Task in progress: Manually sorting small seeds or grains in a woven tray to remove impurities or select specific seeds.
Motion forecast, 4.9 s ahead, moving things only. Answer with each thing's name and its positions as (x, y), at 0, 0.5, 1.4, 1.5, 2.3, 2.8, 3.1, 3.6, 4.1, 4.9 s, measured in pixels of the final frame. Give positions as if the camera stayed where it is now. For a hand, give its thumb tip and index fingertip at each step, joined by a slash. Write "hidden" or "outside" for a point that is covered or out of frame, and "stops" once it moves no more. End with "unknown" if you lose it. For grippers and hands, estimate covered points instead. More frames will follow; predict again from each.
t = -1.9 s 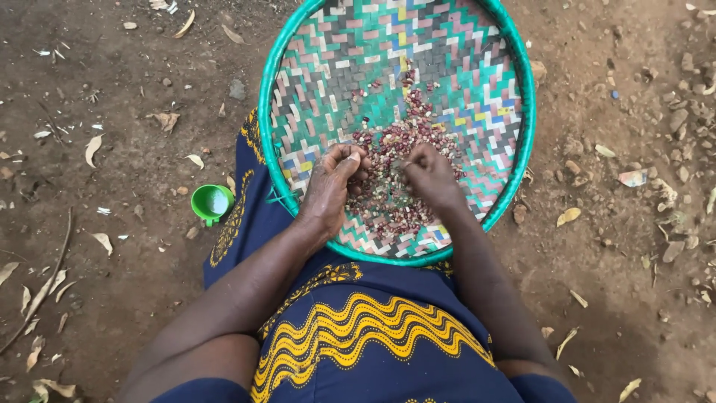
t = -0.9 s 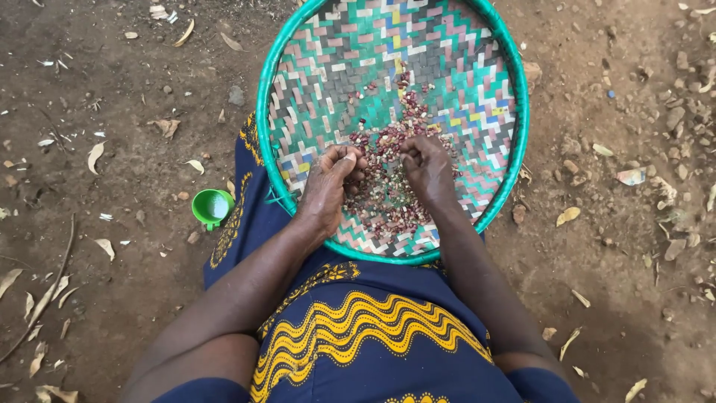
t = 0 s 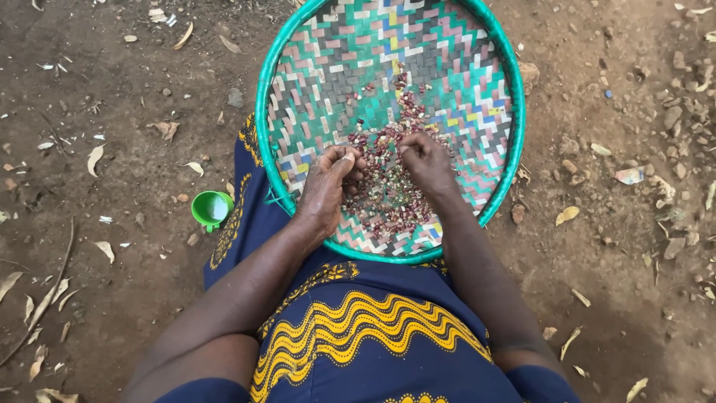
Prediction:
pile of red and pale beans: (390, 179) (388, 180) (390, 186) (389, 186) (420, 164) (418, 164) (417, 166) (397, 168) (415, 158) (415, 165)
handful of dark red beans: (351, 180) (350, 181) (348, 181) (348, 180) (347, 181) (347, 174) (336, 172) (334, 167) stops
left hand: (349, 156)/(359, 157) (350, 157)/(358, 157) (343, 153)/(351, 151) (343, 152)/(350, 150) (344, 152)/(351, 152) (333, 144)/(343, 146) (314, 137)/(333, 140) (320, 138)/(334, 143) stops
right hand: (406, 151)/(401, 147) (397, 158)/(394, 157) (387, 155)/(385, 151) (390, 146)/(389, 143) (369, 151)/(371, 147) (360, 164)/(339, 152) (345, 183)/(343, 161) (404, 198)/(405, 172) (378, 172)/(375, 165) (372, 181)/(369, 176)

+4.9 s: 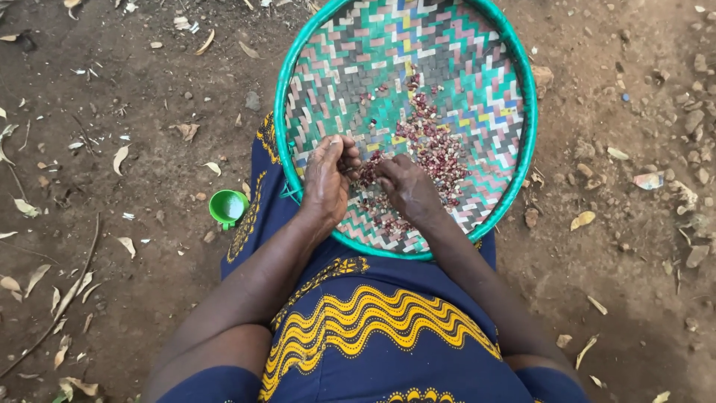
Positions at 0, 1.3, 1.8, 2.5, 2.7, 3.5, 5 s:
pile of red and pale beans: (425, 166) (421, 161) (413, 165) (407, 169) (413, 172) (415, 157) (408, 165)
left hand: (336, 139)/(349, 144) (337, 139)/(349, 144) (354, 150)/(361, 155) (384, 203)/(378, 201) (384, 209)/(378, 206) (403, 185)/(400, 177) (387, 212)/(386, 210)
right hand: (382, 182)/(379, 176) (386, 186)/(388, 177) (386, 201)/(381, 192) (433, 170)/(433, 168) (448, 174)/(445, 167) (415, 190)/(414, 183) (416, 215)/(411, 211)

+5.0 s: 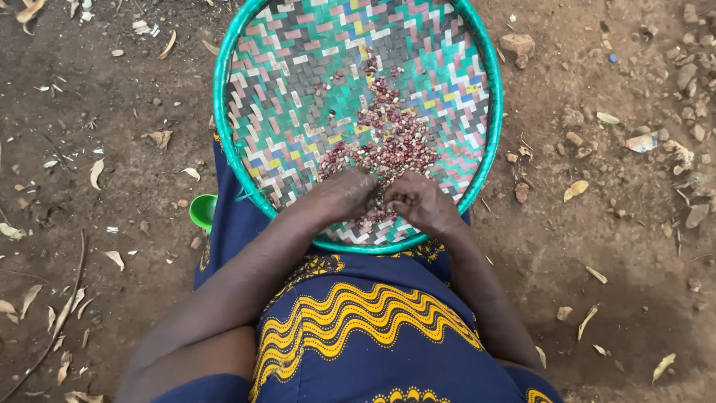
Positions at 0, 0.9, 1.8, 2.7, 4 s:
pile of red and pale beans: (383, 154) (383, 156) (385, 161) (389, 156) (381, 173)
left hand: (366, 205)/(366, 203) (353, 221)/(353, 216) (367, 214)/(365, 215) (315, 130)/(332, 142) (322, 133)/(336, 141)
right hand: (395, 206)/(389, 202) (388, 207)/(382, 206) (421, 176)/(416, 166) (364, 224)/(350, 203) (385, 178)/(382, 170)

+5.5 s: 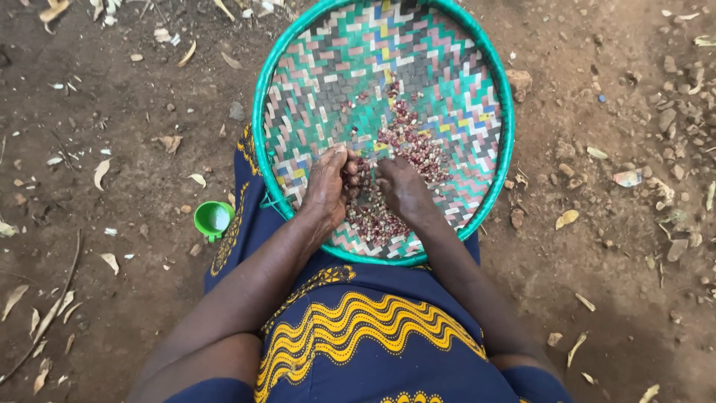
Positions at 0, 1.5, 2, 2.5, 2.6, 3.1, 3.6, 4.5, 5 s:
right hand: (379, 181)/(378, 177) (384, 185)/(390, 179) (385, 186)/(390, 182) (444, 153)/(437, 148) (429, 162)/(423, 160) (419, 173)/(420, 167) (410, 161)/(412, 157) (403, 166)/(403, 160) (431, 151)/(427, 143)

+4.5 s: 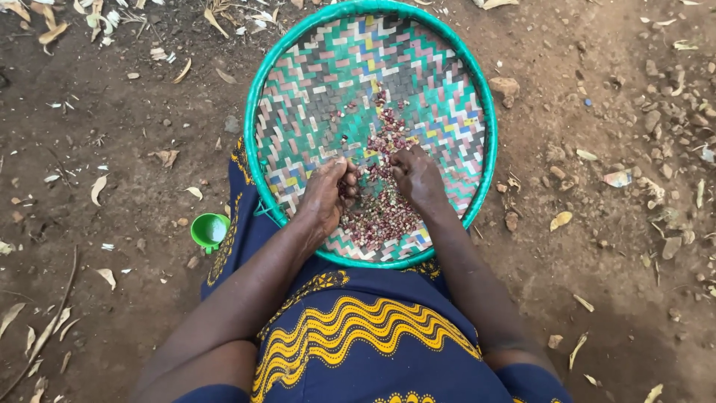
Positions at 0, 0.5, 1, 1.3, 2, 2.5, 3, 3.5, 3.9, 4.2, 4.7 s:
handful of dark red beans: (343, 188) (344, 189) (344, 189) (344, 190) (346, 190) (353, 195) (330, 185) (323, 184) (327, 186) stops
left hand: (340, 159)/(352, 169) (341, 160)/(353, 170) (342, 160)/(353, 170) (341, 161)/(354, 169) (342, 162)/(355, 170) (345, 168)/(358, 178) (317, 152)/(330, 160) (310, 152)/(325, 157) (313, 153)/(328, 160) stops
right hand: (394, 173)/(393, 167) (419, 157)/(415, 150) (379, 182)/(383, 180) (394, 177)/(388, 170) (377, 175)/(377, 171) (394, 156)/(376, 159) (406, 203)/(401, 198) (403, 206)/(401, 199) (380, 180)/(375, 172) (376, 183)/(375, 178) (421, 151)/(408, 142)

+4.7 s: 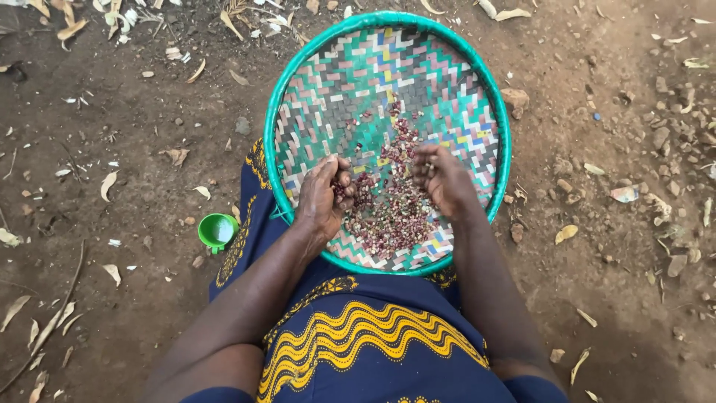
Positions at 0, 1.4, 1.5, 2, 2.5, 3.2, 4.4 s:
pile of red and pale beans: (396, 198) (392, 201) (391, 201) (395, 202) (393, 201) (395, 199) (408, 175)
left hand: (329, 158)/(344, 165) (331, 157)/(345, 167) (331, 158)/(346, 166) (332, 159)/(347, 167) (331, 159)/(346, 169) (331, 160)/(348, 168) (344, 167)/(351, 176)
right hand: (431, 158)/(418, 148) (394, 173)/(391, 167) (396, 175)/(395, 170) (399, 169)/(395, 161) (400, 164)/(402, 164) (408, 161)/(408, 158) (380, 180)/(351, 158)

